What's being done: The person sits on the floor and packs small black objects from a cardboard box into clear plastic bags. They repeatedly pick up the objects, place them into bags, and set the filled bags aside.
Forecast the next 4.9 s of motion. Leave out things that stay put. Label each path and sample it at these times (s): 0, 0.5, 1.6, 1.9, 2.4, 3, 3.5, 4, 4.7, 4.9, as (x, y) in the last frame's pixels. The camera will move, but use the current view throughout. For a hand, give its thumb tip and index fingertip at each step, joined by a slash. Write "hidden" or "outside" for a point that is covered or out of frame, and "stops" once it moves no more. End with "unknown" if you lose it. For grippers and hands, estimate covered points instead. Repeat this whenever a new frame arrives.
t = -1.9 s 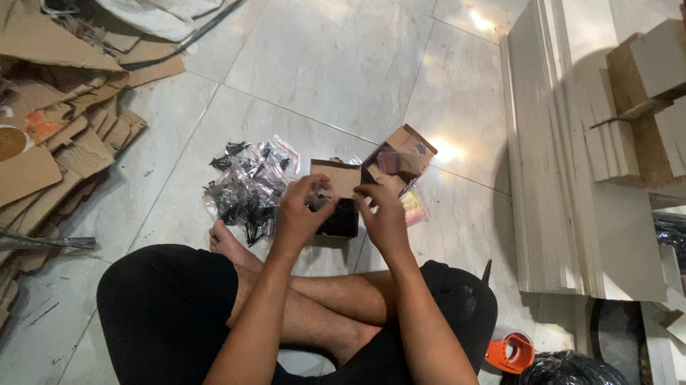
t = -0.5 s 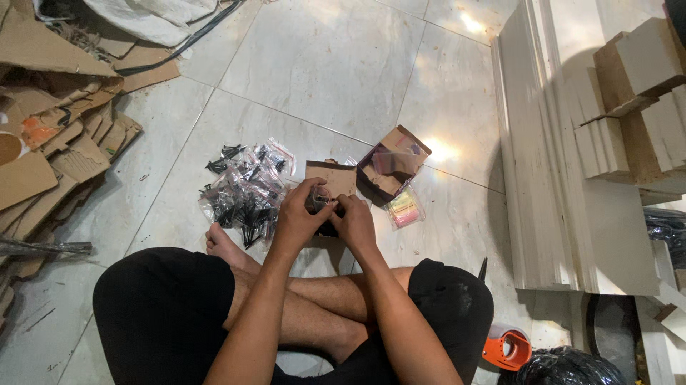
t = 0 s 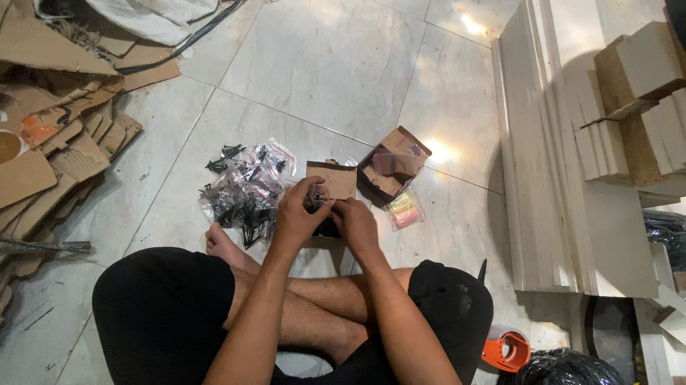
left hand: (330, 204)/(324, 179) (325, 202)/(319, 179) (335, 216)/(332, 188) (337, 213)/(334, 189) (339, 209)/(332, 187) (334, 215)/(333, 187) (338, 214)/(333, 188) (336, 210)/(333, 184) (323, 196)/(313, 179) (325, 198)/(315, 180)
right hand: (331, 215)/(333, 212) (353, 193)/(351, 192) (337, 197)/(338, 193) (340, 194)/(341, 189) (353, 191)/(353, 188) (334, 198)/(333, 192) (334, 205)/(337, 196) (338, 204)/(337, 203) (332, 225)/(334, 213) (343, 217)/(342, 212)

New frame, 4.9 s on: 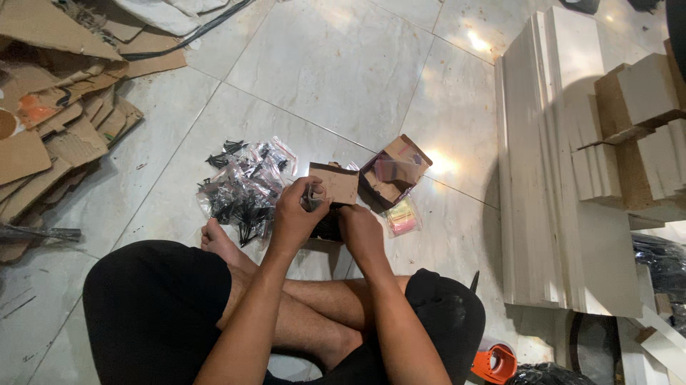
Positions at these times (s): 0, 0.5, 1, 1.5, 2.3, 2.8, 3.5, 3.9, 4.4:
small clear zip bag: (311, 198) (328, 208) (313, 198) (318, 203) (326, 206) (339, 206) (334, 212) stops
left hand: (329, 201)/(320, 182) (338, 217)/(339, 192) (330, 203)/(322, 183) (335, 209)/(330, 185) (340, 214)/(333, 189) (330, 191)/(333, 194) (335, 198)/(334, 199) (333, 196)/(333, 200) (334, 198)/(335, 204)
right hand: (343, 220)/(342, 216) (338, 207)/(337, 193) (345, 223)/(346, 213) (351, 194)/(361, 188) (339, 206)/(343, 207) (356, 196)/(351, 199) (337, 203)/(338, 201) (343, 202)/(340, 203) (337, 206)/(338, 205)

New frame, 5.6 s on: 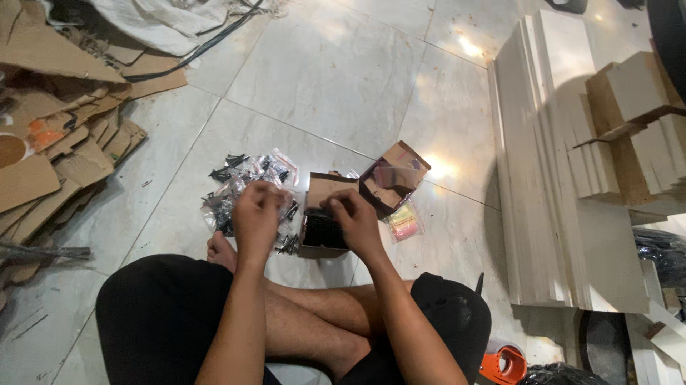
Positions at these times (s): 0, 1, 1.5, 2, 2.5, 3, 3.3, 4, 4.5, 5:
small clear zip bag: hidden (398, 176) (397, 184) (340, 212) (329, 224) (336, 225) (338, 220) (336, 220) (331, 225) (323, 219)
left hand: (273, 191)/(278, 190) (309, 197)/(311, 197) (333, 198)/(337, 195) (329, 209)/(330, 211) (332, 211)/(330, 210) (341, 217)/(335, 220) (334, 222)/(331, 223) (342, 226)/(333, 211) (324, 231)/(334, 216) (329, 232)/(336, 221)
right hand: (325, 202)/(325, 198) (410, 175)/(411, 174) (409, 176)/(406, 168) (358, 204)/(352, 198) (324, 226)/(334, 215) (339, 222)/(340, 222) (351, 217)/(349, 220) (342, 217)/(346, 207) (332, 224)/(326, 219) (327, 232)/(321, 228)

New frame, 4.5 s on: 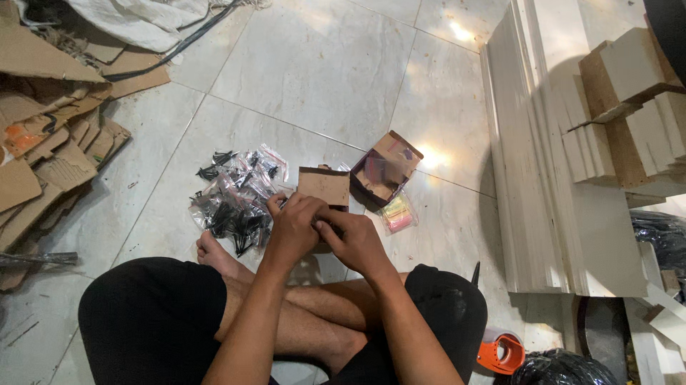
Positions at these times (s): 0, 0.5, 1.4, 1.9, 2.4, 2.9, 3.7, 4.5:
small clear zip bag: (319, 221) (312, 216) (300, 206) (298, 206) (302, 211) (316, 212) stops
few black screws: hidden hidden hidden hidden (338, 201) (325, 207) stops
left hand: (314, 227)/(324, 211) (319, 228)/(326, 217) (317, 205)/(307, 204) (318, 209)/(305, 207) (321, 216)/(311, 211) (331, 220)/(322, 209) (329, 221)/(324, 209) (329, 215)/(321, 208)
right hand: (319, 220)/(314, 215) (314, 228)/(309, 224) (324, 220)/(327, 215) (338, 214)/(337, 206) (344, 209)/(347, 200) (332, 211)/(335, 205) (328, 210)/(329, 205) (331, 205)/(329, 197)

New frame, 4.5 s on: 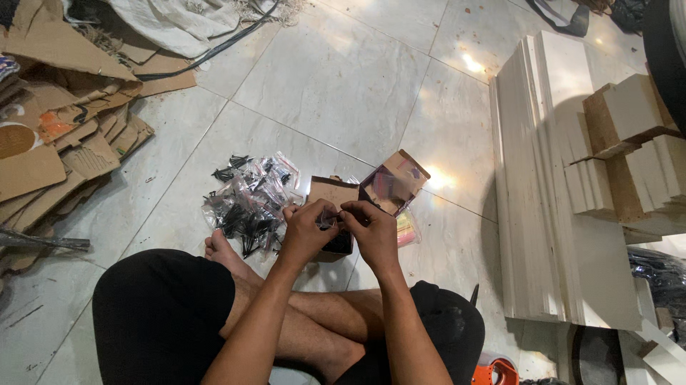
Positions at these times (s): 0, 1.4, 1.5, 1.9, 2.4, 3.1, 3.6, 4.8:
small clear zip bag: (326, 219) (313, 212) (312, 212) (314, 214) (325, 222) (325, 220) (315, 214) (316, 215)
left hand: (341, 223)/(334, 215) (331, 217)/(318, 208) (330, 216)/(318, 209) (332, 217)/(320, 210) (340, 233)/(332, 220) (344, 227)/(336, 217) (332, 213)/(325, 212) (333, 214)/(326, 211)
right hand: (344, 214)/(343, 205) (334, 237)/(337, 227) (345, 232)/(345, 227) (356, 221)/(354, 212) (347, 226)/(349, 217) (365, 204)/(359, 199) (349, 227)/(355, 223) (350, 227)/(353, 226)

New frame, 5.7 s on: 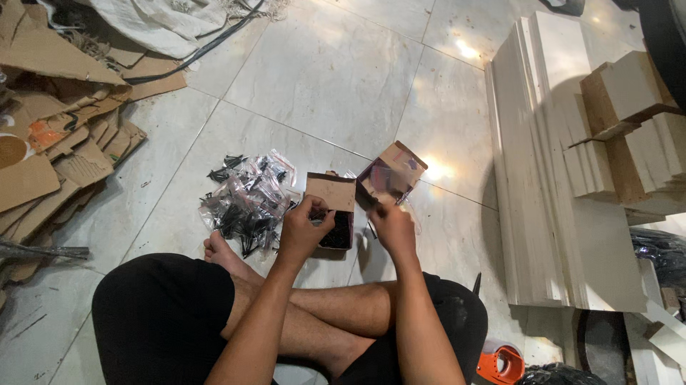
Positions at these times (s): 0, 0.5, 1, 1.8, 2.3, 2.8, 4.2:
small clear zip bag: (317, 215) (315, 214) (319, 214) (339, 219) stops
left hand: (332, 214)/(324, 210) (332, 215)/(323, 210) (335, 219)/(328, 210) (339, 218)/(347, 213) (334, 224)/(347, 206) (339, 224)/(347, 207) (342, 222)/(343, 211)
right hand: (370, 213)/(373, 214) (356, 213)/(360, 211) (332, 208)/(328, 201) (364, 200)/(357, 200) (356, 202)/(357, 193) stops

